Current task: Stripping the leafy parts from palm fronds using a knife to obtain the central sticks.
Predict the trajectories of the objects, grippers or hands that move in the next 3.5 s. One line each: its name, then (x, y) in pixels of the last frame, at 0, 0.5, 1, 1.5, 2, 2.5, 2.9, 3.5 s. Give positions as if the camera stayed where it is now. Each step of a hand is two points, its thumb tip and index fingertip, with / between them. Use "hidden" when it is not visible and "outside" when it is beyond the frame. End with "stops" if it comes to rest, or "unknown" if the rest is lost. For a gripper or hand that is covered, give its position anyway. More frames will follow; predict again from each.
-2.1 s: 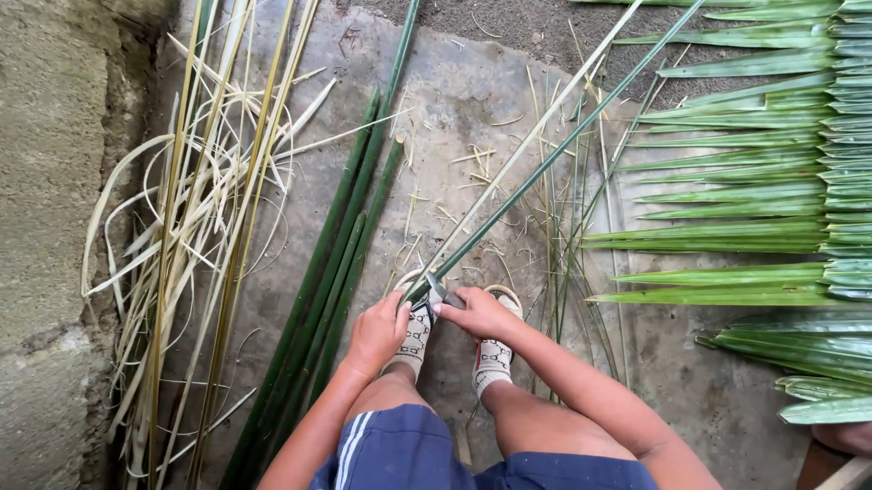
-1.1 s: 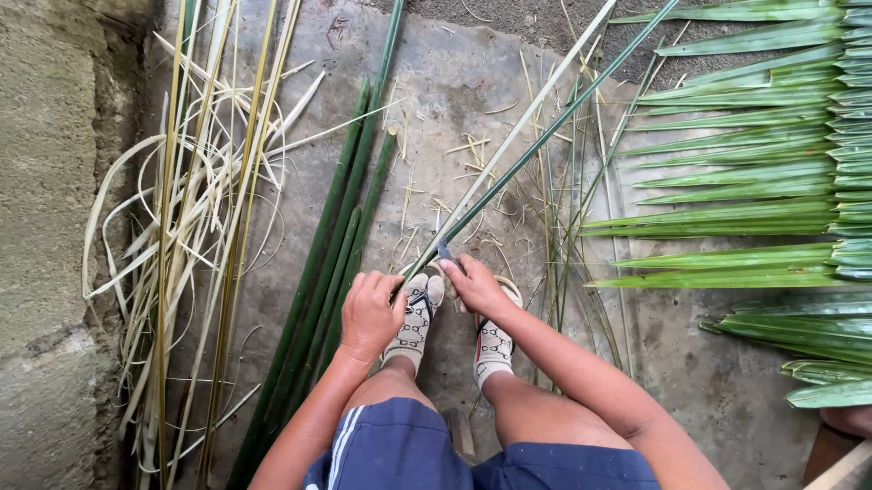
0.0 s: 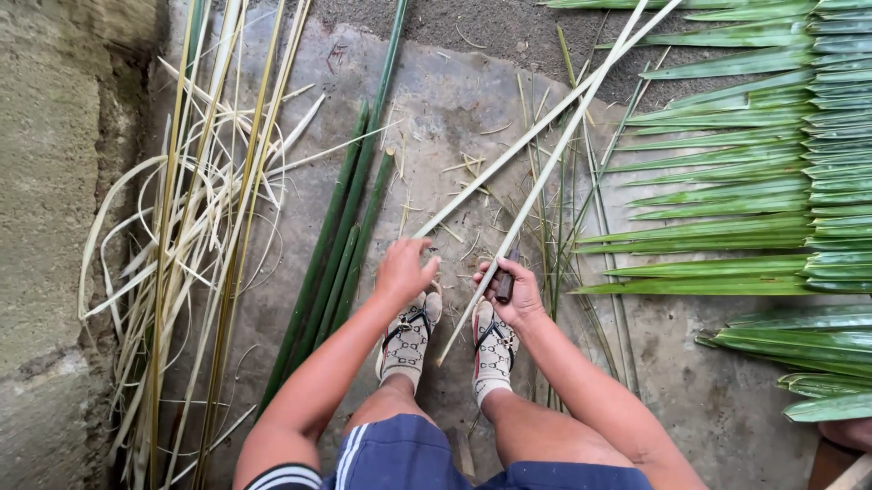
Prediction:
curved knife with dark handle: (507, 275) (514, 265) (508, 245) (506, 261) (491, 266) (546, 241) (621, 232) (616, 231)
long split palm stalk, green with pale inside: (548, 170) (547, 171) (553, 144) (472, 146) (324, 184) (275, 193) (272, 194) (290, 190)
long split palm stalk, green with pale inside: (538, 128) (551, 133) (564, 140) (487, 144) (358, 172) (340, 196) (332, 189) (340, 180)
left hand: (437, 263)/(431, 247) (438, 258)/(438, 259) (457, 280)/(449, 284) (388, 296)/(374, 294) (277, 370)/(266, 368) (246, 386)/(240, 383) (252, 381)/(245, 380) (272, 387)/(266, 388)
right hand: (501, 259)/(491, 263) (501, 251)/(509, 250) (484, 263)/(494, 258) (486, 279)/(493, 275) (477, 293)/(479, 286) (529, 260)/(538, 258) (599, 252)/(608, 253) (596, 252)/(606, 250)

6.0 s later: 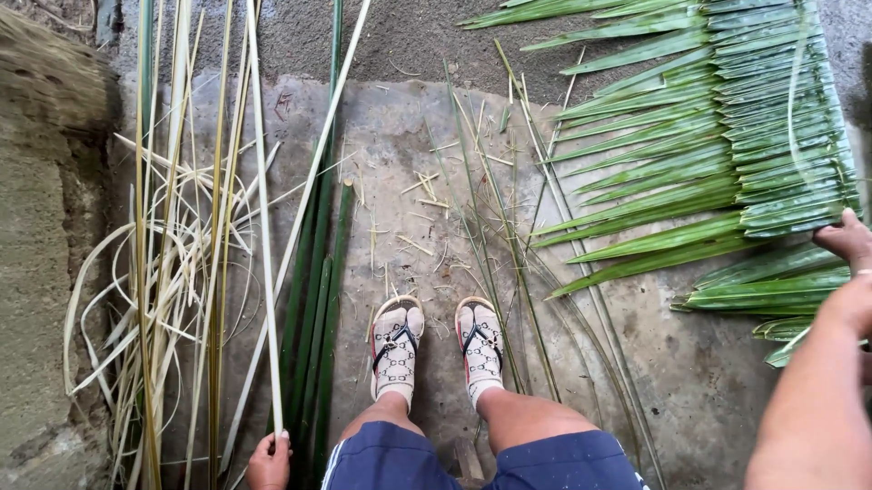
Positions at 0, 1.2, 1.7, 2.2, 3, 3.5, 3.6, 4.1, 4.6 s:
curved knife with dark handle: hidden (431, 247) (481, 207) (436, 262) (436, 256) (481, 249) (480, 249) (486, 233) (487, 209)
long split palm stalk, green with pale inside: (264, 225) hidden (449, 229) (370, 341) (384, 289) (390, 269) (388, 268) (403, 292) (419, 296)

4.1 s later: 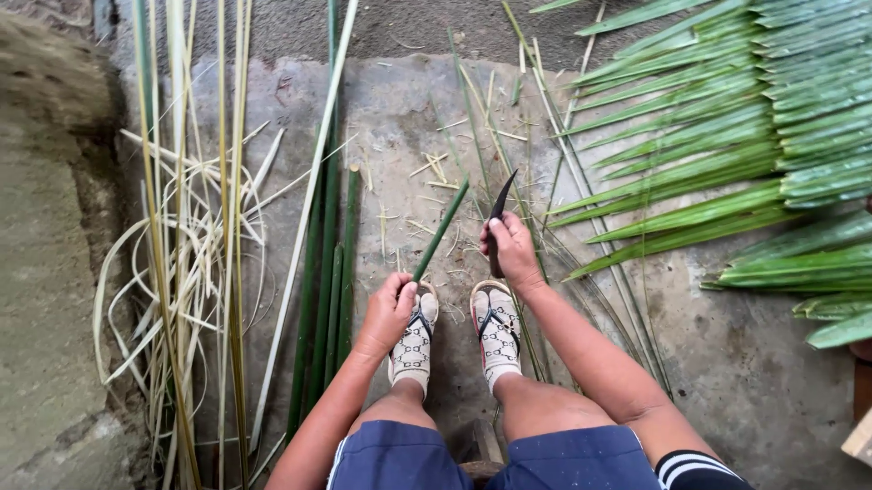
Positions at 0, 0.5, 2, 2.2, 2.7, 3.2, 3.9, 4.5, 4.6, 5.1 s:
curved knife with dark handle: (496, 218) (494, 194) (507, 189) (505, 188) (498, 191) (488, 175) (456, 190) (465, 172) (457, 154) (437, 171)
long split palm stalk, green with pale inside: (413, 282) (428, 286) (436, 297) (436, 294) (433, 294) (432, 286) (424, 278) (422, 276) (421, 256) (421, 242)
left hand: (413, 287)/(418, 284) (418, 294)/(428, 296) (426, 307)/(435, 310) (425, 308)/(432, 311) (422, 305)/(430, 308) (420, 298)/(430, 295) (415, 287)/(424, 282) (406, 303)/(415, 304) (398, 301)/(410, 307) (396, 292)/(412, 296)
right hand: (495, 218)/(487, 225) (480, 198)/(482, 205) (476, 201)/(487, 211) (474, 202)/(488, 213) (475, 198)/(483, 210) (472, 192)/(477, 208) (456, 204)/(459, 235) (468, 179)/(458, 213) (461, 166)/(457, 198) (431, 188)/(439, 201)

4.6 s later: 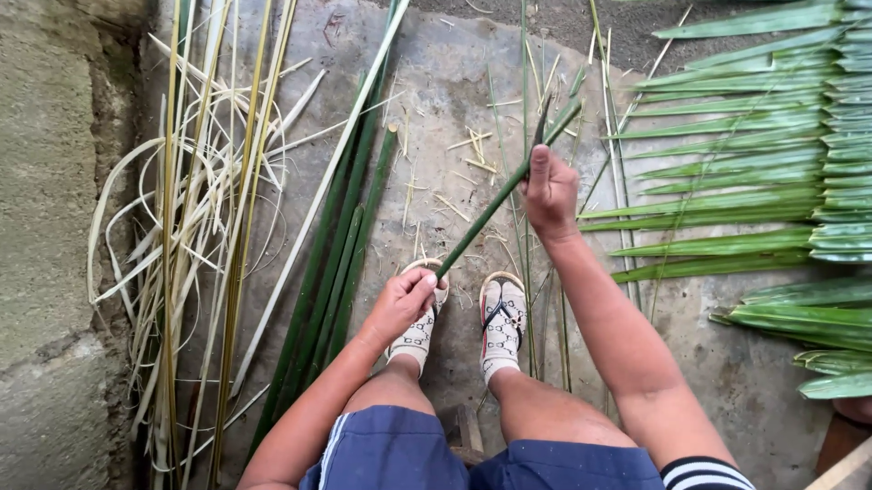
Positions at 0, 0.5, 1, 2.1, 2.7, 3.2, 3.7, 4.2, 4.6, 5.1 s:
curved knife with dark handle: (538, 136) (512, 150) (497, 165) (499, 164) (467, 199) (467, 201) (515, 155) (509, 158) (487, 182) (468, 204)
long split palm stalk, green with pale inside: (470, 235) (474, 221) (475, 214) (497, 178) (492, 172) (498, 162) (515, 168) (514, 167) (499, 173) (492, 174)
left hand: (433, 277)/(443, 284) (436, 267)/(450, 274) (437, 262)/(450, 270) (432, 274)/(443, 278) (434, 273)/(444, 275) (439, 264)/(448, 272) (423, 288)/(438, 306) (426, 288)/(438, 306) (426, 287)/(440, 305) (422, 282)/(438, 299)
right hand: (541, 150)/(522, 183) (503, 167)/(502, 182) (477, 185)/(492, 196) (481, 181)/(501, 194) (448, 219)/(484, 216) (451, 222)/(477, 226) (501, 174)/(514, 197) (486, 179)/(513, 192) (474, 194)/(496, 210) (448, 227)/(480, 220)

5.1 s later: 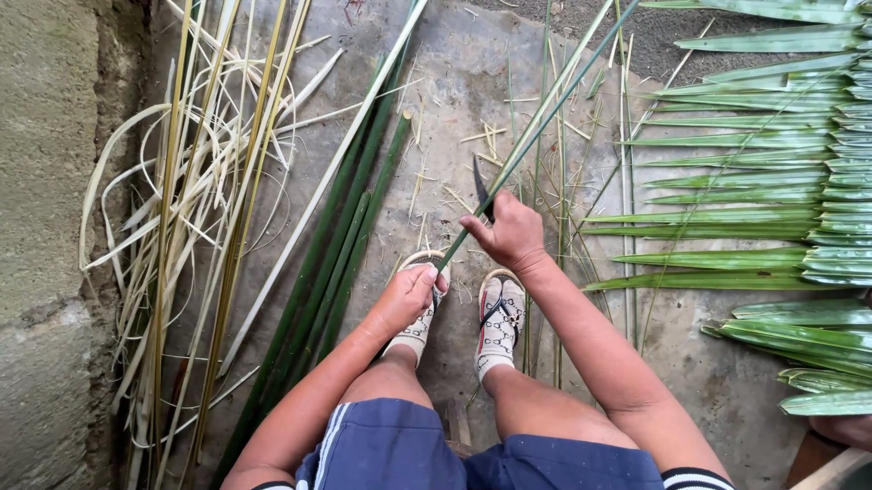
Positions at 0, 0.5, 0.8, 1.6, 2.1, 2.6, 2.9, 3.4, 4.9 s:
curved knife with dark handle: (482, 195) (479, 192) (468, 215) (527, 186) (494, 184) (474, 206) (502, 203) (516, 172) (532, 138)
long split palm stalk, green with pale inside: (510, 166) (505, 168) (506, 171) (536, 165) (529, 155) (522, 155) (536, 154) stops
left hand: (430, 270)/(444, 289) (431, 267)/(445, 287) (435, 263)/(448, 281) (435, 278)/(439, 289) (432, 269)/(442, 275) (433, 267)/(445, 271) (449, 276)/(453, 261) (420, 276)/(430, 279) (400, 306)/(411, 315)
right hand: (461, 216)/(492, 212) (473, 205)/(480, 228) (457, 225)/(476, 239) (527, 172)/(514, 210) (477, 200)/(501, 212) (451, 228)/(484, 230) (501, 186)/(490, 225) (513, 171)/(504, 204) (528, 146)/(530, 175)

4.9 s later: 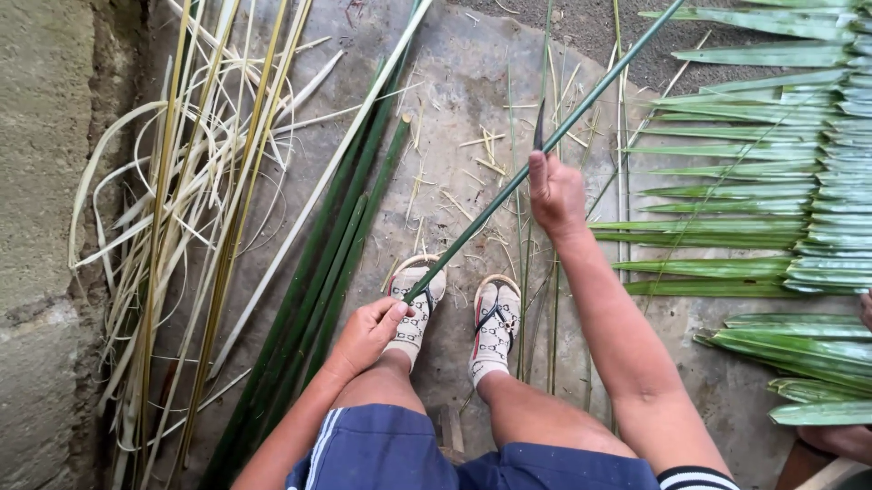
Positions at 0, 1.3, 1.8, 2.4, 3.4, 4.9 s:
curved knife with dark handle: (538, 142) (486, 204) (473, 206) (520, 152) (502, 168) (460, 246)
long split palm stalk, green with pale inside: (540, 155) (529, 159) (526, 157) (526, 151) (534, 135) (527, 166)
left hand: (401, 307)/(412, 316) (421, 284)/(431, 291) (433, 278)/(445, 280) (419, 282)/(431, 306) (427, 285)/(431, 308) (436, 304)/(434, 311)
right hand: (534, 150)/(535, 178) (468, 219)/(484, 235) (471, 222)/(486, 242) (515, 159)/(513, 189) (500, 177)/(493, 216) (465, 249)/(474, 285)

